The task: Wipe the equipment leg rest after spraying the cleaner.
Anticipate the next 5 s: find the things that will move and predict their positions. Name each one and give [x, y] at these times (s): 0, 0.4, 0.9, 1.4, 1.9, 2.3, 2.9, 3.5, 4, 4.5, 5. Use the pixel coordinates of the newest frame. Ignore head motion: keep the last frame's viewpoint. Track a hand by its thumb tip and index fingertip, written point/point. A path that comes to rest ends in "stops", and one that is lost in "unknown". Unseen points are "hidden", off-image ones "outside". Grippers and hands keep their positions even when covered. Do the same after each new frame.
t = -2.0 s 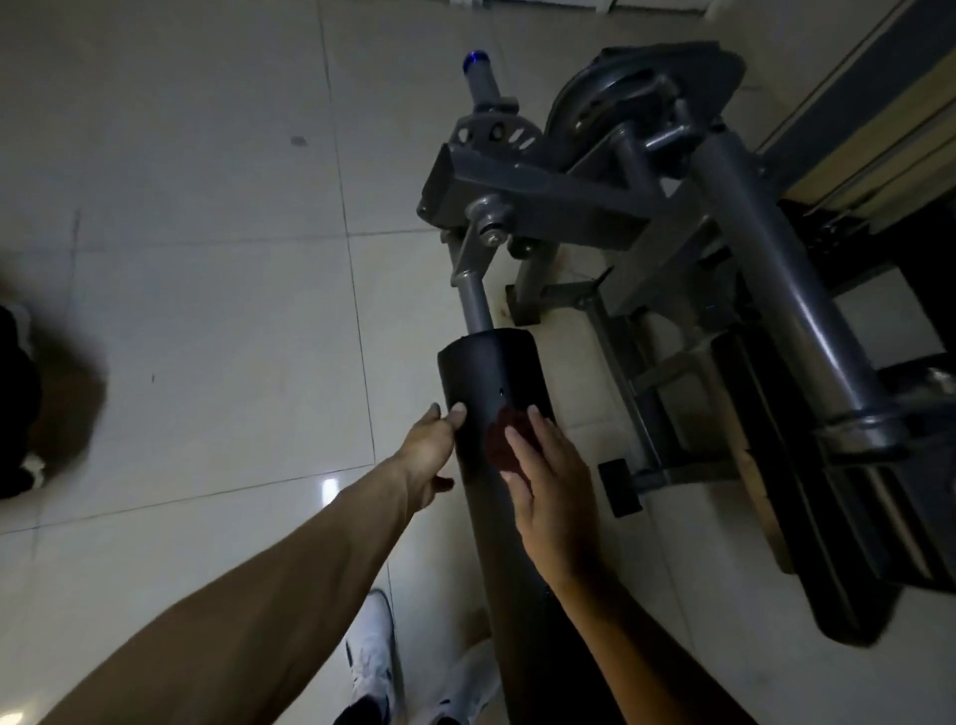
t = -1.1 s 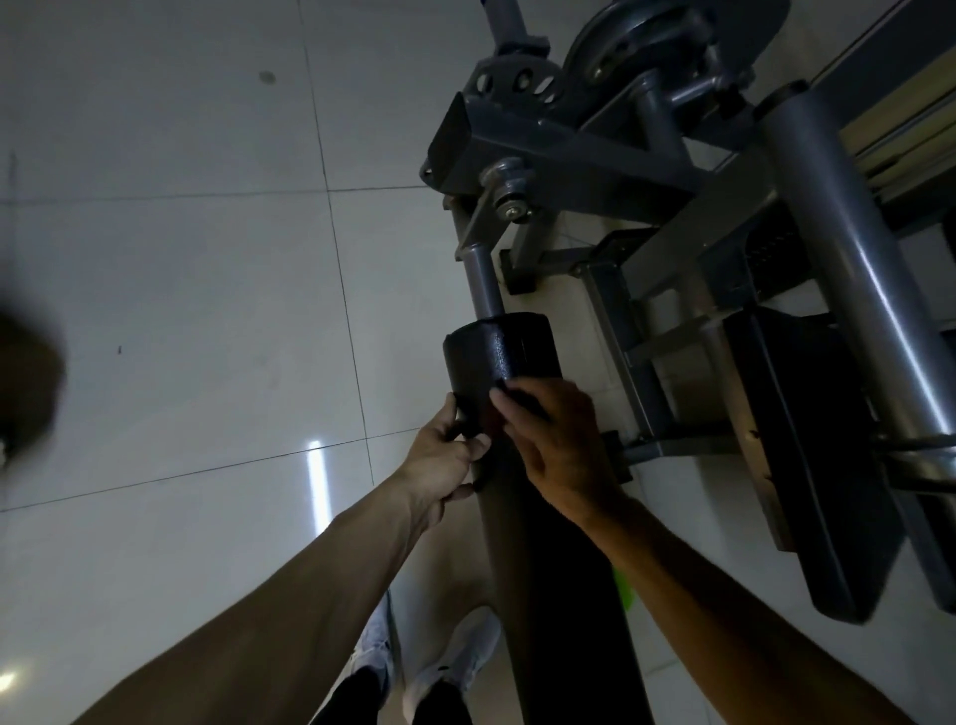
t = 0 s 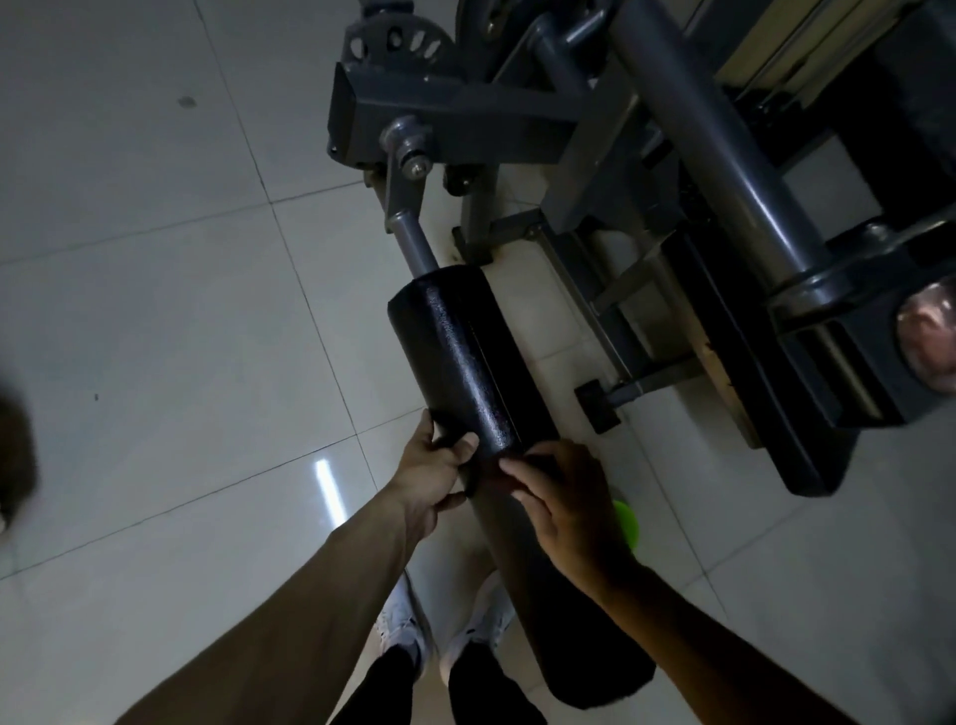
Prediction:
dark red cloth: [523, 472] [494, 401] [519, 444] [578, 568] [620, 675] [619, 698] [588, 595] [520, 448] [488, 383] [462, 322] [460, 321]
left hand: [477, 442]/[438, 409] [478, 455]/[446, 429] [475, 477]/[460, 444] [524, 490]/[503, 484] [549, 522]/[513, 512] [553, 523]/[511, 510] [573, 515]/[506, 505] [486, 457]/[466, 451] [439, 363]/[436, 378] [441, 346]/[434, 364] [445, 342]/[426, 359]
right hand: [518, 491]/[509, 458] [490, 413]/[485, 375] [516, 458]/[510, 420] [573, 585]/[557, 556] [620, 691]/[594, 670] [630, 706]/[606, 692] [586, 611]/[565, 585] [525, 455]/[521, 425] [490, 385]/[489, 359] [463, 323]/[469, 302] [453, 325]/[463, 303]

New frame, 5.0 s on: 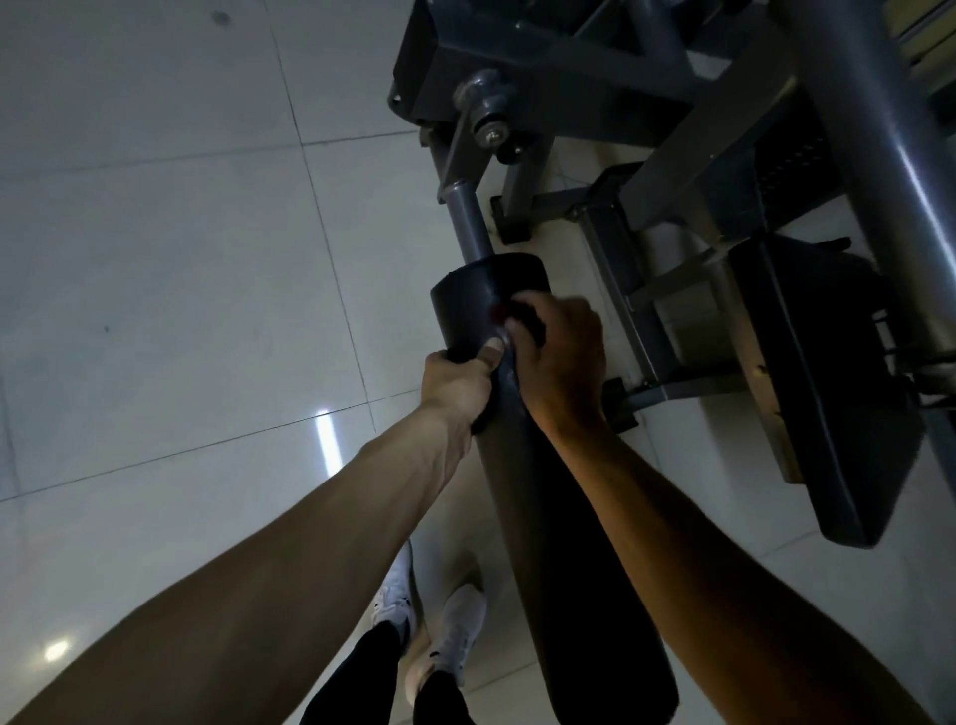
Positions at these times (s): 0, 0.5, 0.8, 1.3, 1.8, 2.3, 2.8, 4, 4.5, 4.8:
dark red cloth: [517, 318] [555, 456] [517, 316] [567, 449] [616, 605] [629, 664] [618, 599] [525, 284] [590, 486] [636, 655]
left hand: [498, 339]/[471, 353] [492, 378]/[479, 376] [497, 398]/[474, 395] [533, 464]/[512, 458] [552, 516]/[508, 490] [556, 519]/[524, 499] [554, 514]/[522, 501] [511, 379]/[490, 379] [535, 457]/[512, 455] [576, 552]/[541, 544]
right hand: [510, 322]/[523, 298] [545, 462]/[555, 434] [510, 322]/[522, 300] [558, 454]/[566, 428] [612, 609]/[614, 578] [628, 686]/[627, 630] [611, 615]/[612, 570] [521, 292]/[534, 265] [588, 495]/[591, 470] [640, 670]/[633, 633]

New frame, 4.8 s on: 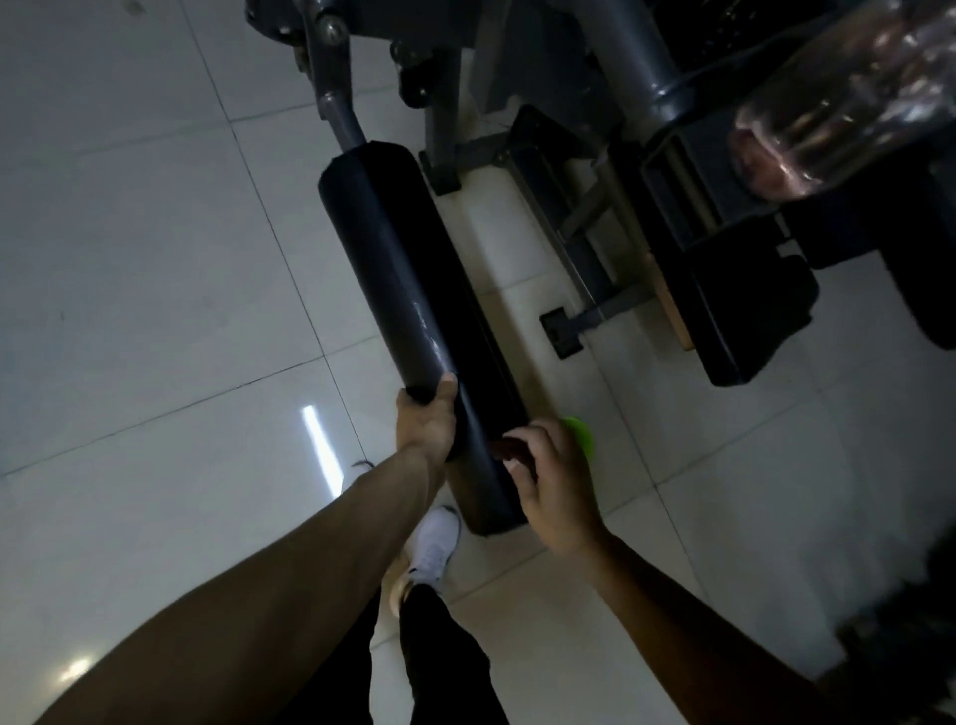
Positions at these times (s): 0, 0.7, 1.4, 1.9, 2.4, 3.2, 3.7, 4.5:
dark red cloth: [512, 451] [623, 303] [528, 191] [56, 334] [133, 405] outside [595, 361] [520, 212]
clear pink spray bottle with white and red nozzle: [844, 108] [844, 108] [656, 169] [380, 440] [398, 507] [546, 687] [671, 330] [779, 186]
black padded leg roller: [432, 339] [449, 351] stops
left hand: [451, 374]/[432, 384] [600, 230]/[626, 260] [500, 67]/[558, 116] [16, 254]/[71, 287] [105, 343]/[173, 367] outside [608, 248]/[636, 300] [512, 159]/[542, 184]
right hand: [515, 461]/[510, 436] [637, 327]/[647, 258] [744, 23]/outside [328, 385]/[370, 338] [336, 449]/[354, 437] outside/[552, 709] [842, 309]/outside [763, 200]/[897, 137]

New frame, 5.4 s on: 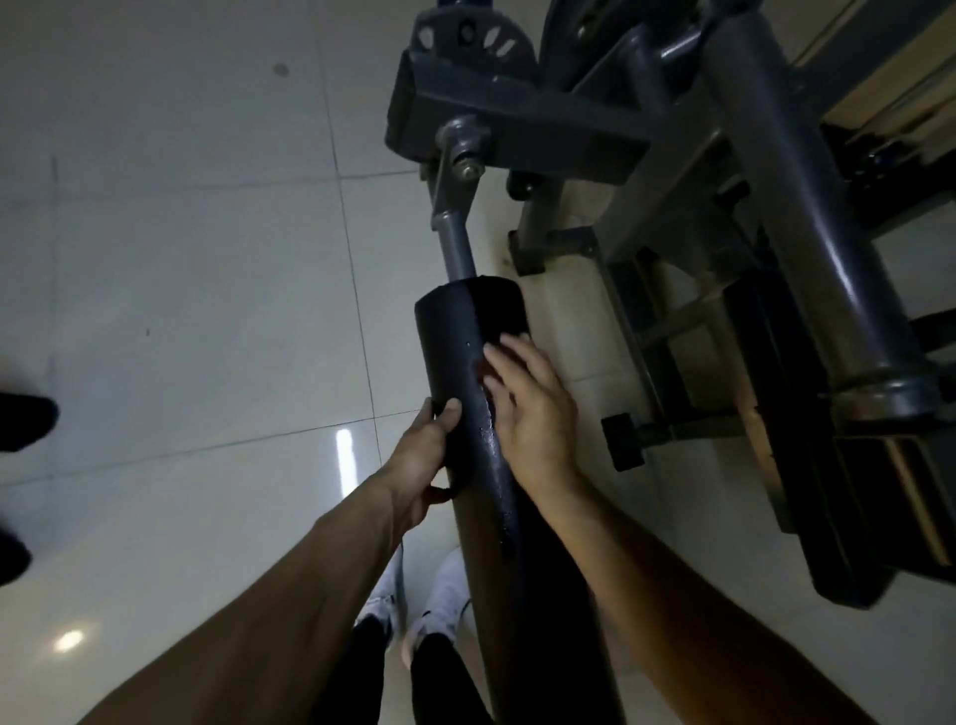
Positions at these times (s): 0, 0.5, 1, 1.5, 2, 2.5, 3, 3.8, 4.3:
dark red cloth: [493, 374] [496, 400] [472, 374] [457, 327] [477, 292] [523, 441] [488, 487] [510, 404] [565, 603]
left hand: [459, 403]/[466, 397] [525, 473]/[467, 410] [524, 471]/[462, 401] [537, 463]/[457, 397] [486, 472]/[430, 421] [491, 470]/[472, 445] [466, 473]/[465, 446] [477, 467]/[478, 471] [490, 491]/[484, 493]
right hand: [493, 379]/[489, 346] [505, 421]/[489, 389] [477, 380]/[457, 367] [466, 338]/[449, 319] [477, 298]/[465, 272] [526, 442]/[514, 420] [498, 490]/[473, 480] [512, 413]/[498, 391] [564, 605]/[548, 587]

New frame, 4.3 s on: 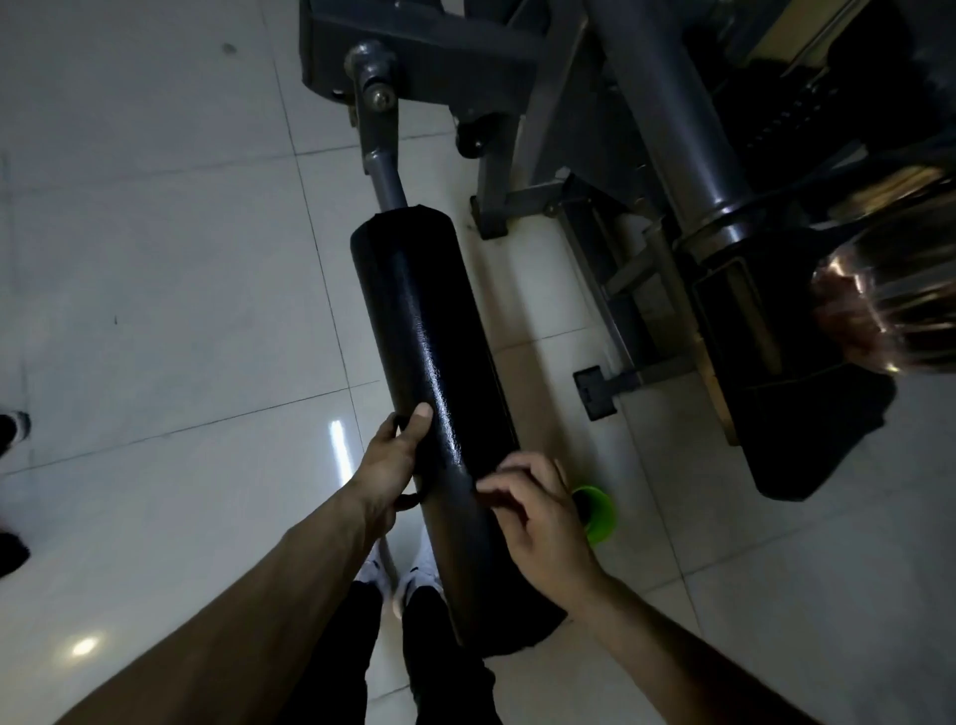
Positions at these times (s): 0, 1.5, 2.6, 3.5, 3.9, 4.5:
dark red cloth: [499, 495] [440, 432] [499, 622] [452, 441] [412, 276] [420, 309]
black padded leg roller: [453, 426] [442, 419] [450, 425] [444, 424] [452, 413] [448, 404]
left hand: [426, 404]/[427, 413] [436, 486]/[445, 497] [474, 494]/[460, 503] [399, 385]/[414, 401] [384, 325]/[407, 351] [386, 324]/[409, 351]
right hand: [500, 498]/[482, 481] [446, 446]/[439, 420] [508, 641]/[485, 623] [456, 456]/[448, 432] [418, 291]/[407, 266] [428, 323]/[407, 295]

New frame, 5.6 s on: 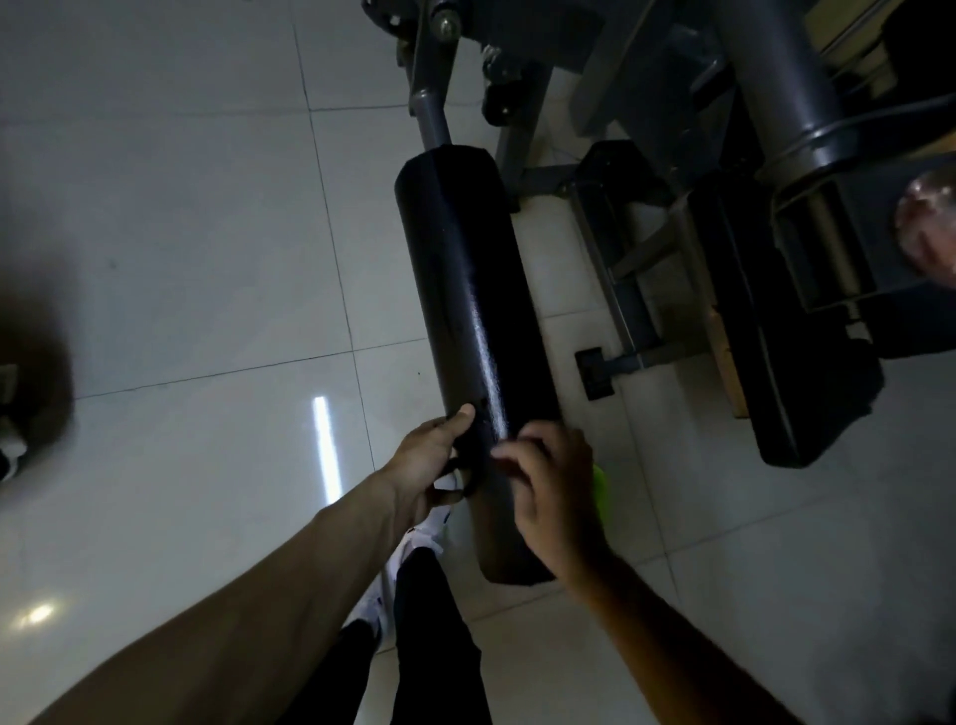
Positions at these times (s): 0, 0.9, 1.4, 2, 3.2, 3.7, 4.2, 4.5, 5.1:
dark red cloth: [511, 462] [538, 488] [532, 431] [592, 445] [489, 158] [87, 228] [157, 473] [199, 712] [527, 572]
clear pink spray bottle with white and red nozzle: [931, 224] [931, 224] [931, 224] [931, 224] [552, 304] [353, 438] [383, 563] [413, 683] [666, 441]
black padded leg roller: [485, 362] [474, 342] [471, 346] [493, 366] [492, 381] stops
left hand: [474, 403]/[476, 425] [501, 421]/[475, 428] [502, 416]/[475, 424] [523, 413]/[520, 434] [482, 16]/[553, 110] [72, 112]/[141, 179] [169, 368]/[215, 431] [224, 613]/[261, 676] [571, 428]/[626, 558]
right hand: [524, 476]/[504, 449] [540, 500]/[531, 476] [528, 444]/[527, 418] [581, 448]/[576, 420] [607, 154]/[745, 6] [271, 294]/[268, 350] [353, 507]/[327, 555] outside [827, 600]/[886, 532]

